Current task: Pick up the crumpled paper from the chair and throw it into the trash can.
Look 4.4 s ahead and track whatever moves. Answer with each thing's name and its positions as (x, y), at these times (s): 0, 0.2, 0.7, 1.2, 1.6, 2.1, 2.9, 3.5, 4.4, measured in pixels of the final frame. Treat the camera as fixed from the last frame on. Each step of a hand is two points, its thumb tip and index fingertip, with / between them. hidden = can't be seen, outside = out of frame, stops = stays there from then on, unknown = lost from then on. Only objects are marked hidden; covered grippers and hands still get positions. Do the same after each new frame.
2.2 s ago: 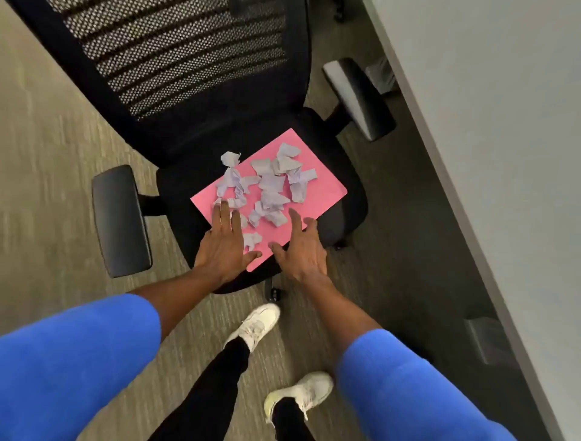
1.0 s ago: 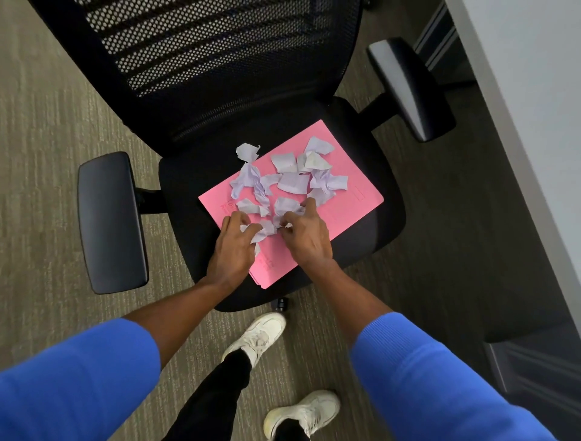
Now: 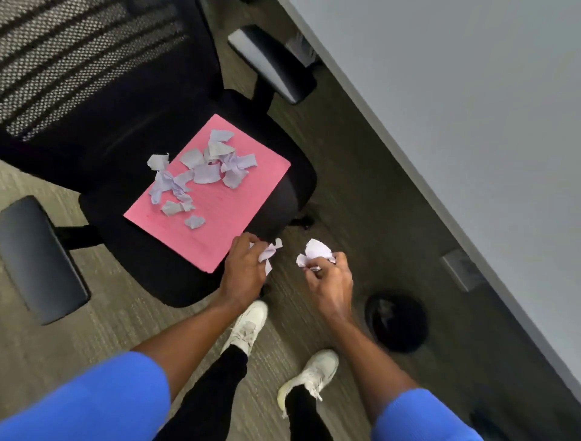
small crumpled paper bunch: (270, 252) (321, 273) (401, 321) (402, 314) (404, 315) hidden hidden hidden hidden
crumpled paper bunch: (315, 254) (361, 288) (426, 342) (416, 330) hidden hidden hidden hidden hidden
small crumpled paper bunch: (180, 207) (180, 207) (180, 207) (180, 207) (180, 207) (180, 207) (190, 204) (198, 202) (215, 224)
crumpled paper bunch: (234, 168) (234, 168) (234, 168) (234, 168) (234, 168) (234, 168) (234, 168) (218, 172) (249, 209)
left hand: (260, 263)/(266, 252) (310, 285)/(319, 273) (395, 322)/(397, 315) (400, 313)/(397, 306) (402, 319)/(398, 309) (352, 290)/(349, 289) (225, 214)/(185, 194) (204, 211)/(186, 180) (204, 240)/(211, 228)
right hand: (305, 272)/(305, 266) (349, 303)/(348, 297) (411, 352)/(408, 348) (409, 339)/(403, 332) (414, 340)/(408, 331) (378, 300)/(381, 287) (241, 205)/(248, 164) (216, 189)/(209, 173) (251, 212)/(250, 206)

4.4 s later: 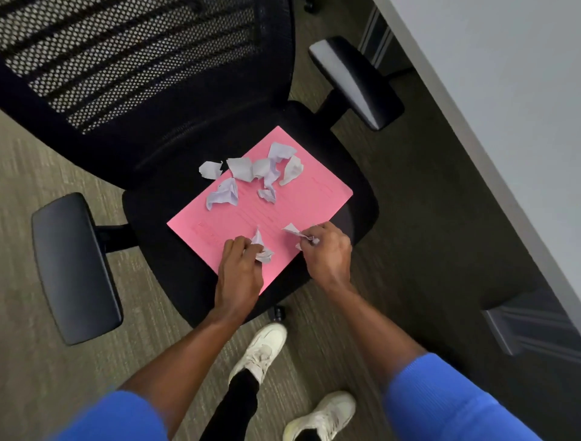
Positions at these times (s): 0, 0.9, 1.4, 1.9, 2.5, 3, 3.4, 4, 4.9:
small crumpled paper bunch: (261, 247) (423, 358) (461, 407) (455, 394) hidden hidden hidden hidden hidden
crumpled paper bunch: (300, 236) (431, 382) (465, 420) hidden hidden hidden hidden hidden hidden
small crumpled paper bunch: (220, 185) (220, 185) (220, 185) (220, 185) (220, 185) (220, 185) (220, 185) (224, 179) (237, 201)
crumpled paper bunch: (271, 167) (271, 167) (271, 167) (271, 167) (271, 167) (271, 167) (271, 167) (257, 165) (270, 186)
left hand: (248, 266)/(258, 253) (400, 367)/(413, 357) (446, 406)/(453, 396) (450, 400)/(451, 375) (422, 387)/(419, 374) (338, 295)/(335, 298) (257, 222)/(221, 197) (240, 199)/(221, 162) (226, 202)/(232, 196)
right hand: (304, 242)/(303, 235) (435, 386)/(437, 385) (463, 425)/(464, 423) (457, 406)/(458, 397) (449, 384)/(452, 374) (388, 312)/(403, 293) (300, 248)/(323, 199) (250, 198)/(247, 154) (262, 197)/(260, 196)

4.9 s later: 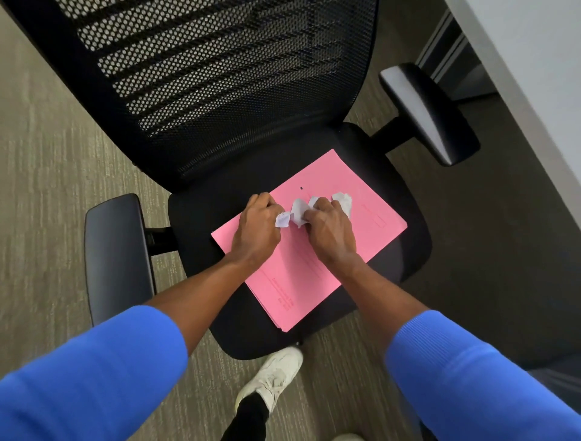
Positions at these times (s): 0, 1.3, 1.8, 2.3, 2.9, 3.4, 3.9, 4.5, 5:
small crumpled paper bunch: (282, 219) (283, 232) (298, 244) (350, 287) (461, 428) outside hidden hidden hidden
crumpled paper bunch: (316, 207) (342, 197) (326, 232) (383, 297) outside outside outside hidden hidden
left hand: (272, 220)/(278, 214) (289, 235)/(287, 230) (297, 247)/(302, 240) (355, 292)/(356, 289) (457, 438)/(459, 430) outside outside/(480, 429) outside/(456, 432) (425, 370)/(416, 367)
right hand: (310, 218)/(307, 217) (332, 211)/(338, 207) (325, 242)/(328, 236) (385, 310)/(386, 303) outside outside outside outside (434, 396)/(437, 375)

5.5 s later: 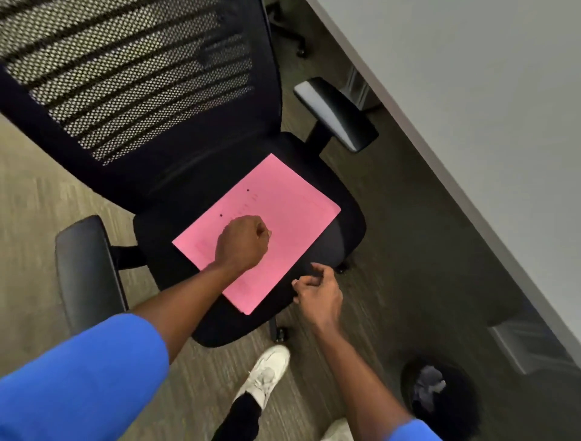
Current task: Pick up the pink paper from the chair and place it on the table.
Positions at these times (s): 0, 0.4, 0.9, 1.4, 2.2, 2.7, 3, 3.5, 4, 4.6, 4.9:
pink paper folder: (259, 232) (259, 232) (265, 236) (286, 268) (423, 354) (569, 364) (576, 299) outside outside outside outside
left hand: (267, 233)/(265, 236) (228, 227)/(207, 207) (238, 237)/(213, 218) (253, 272)/(229, 259) (358, 346)/(334, 310) (471, 324)/(462, 277) (484, 265)/(480, 221) (495, 137)/(506, 107) (529, 55)/(540, 30) outside outside
right hand: (294, 283)/(308, 268) (277, 266)/(303, 257) (284, 262)/(302, 256) (322, 308)/(330, 293) (516, 440)/(533, 407) outside outside outside outside outside outside

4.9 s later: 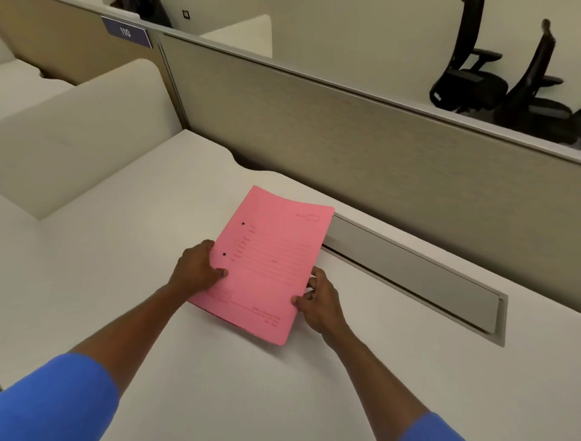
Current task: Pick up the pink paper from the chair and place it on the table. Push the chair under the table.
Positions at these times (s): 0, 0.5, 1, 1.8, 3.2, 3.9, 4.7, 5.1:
pink paper folder: (267, 264) (270, 234) (270, 222) (275, 223) (270, 220) stops
left hand: (228, 272)/(215, 249) (237, 237)/(225, 215) (237, 224)/(229, 207) (240, 222)/(234, 206) outside outside outside unknown
right hand: (295, 299)/(304, 268) (290, 266)/(298, 244) (284, 252)/(291, 246) (293, 250)/(300, 239) outside outside outside outside

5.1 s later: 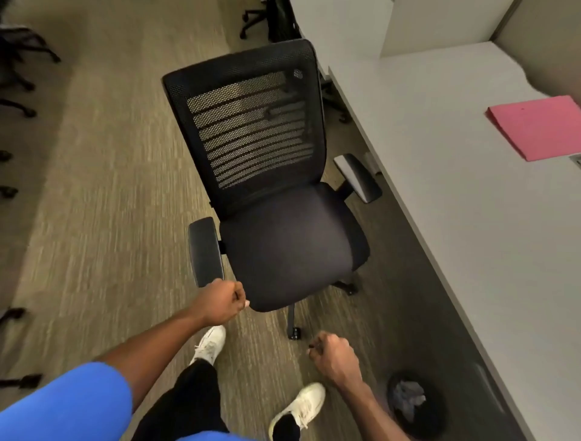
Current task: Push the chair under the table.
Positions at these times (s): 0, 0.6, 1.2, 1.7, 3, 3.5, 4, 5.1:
black mesh office chair: (274, 202) (274, 202) (281, 203) (277, 208) (292, 240) (314, 251) (333, 263) (340, 271)
left hand: (247, 301)/(243, 303) (183, 181)/(180, 182) (187, 108)/(195, 116) (178, 136)/(185, 145) (200, 223)/(204, 228) (245, 275)/(241, 274) (251, 314)/(264, 309) (250, 178)/(280, 150)
right hand: (312, 349)/(310, 346) (202, 260)/(219, 253) (193, 253)/(218, 231) (201, 278)/(229, 252) (272, 354)/(276, 318) (312, 369)/(324, 347) (268, 332)/(306, 316) (235, 260)/(276, 285)

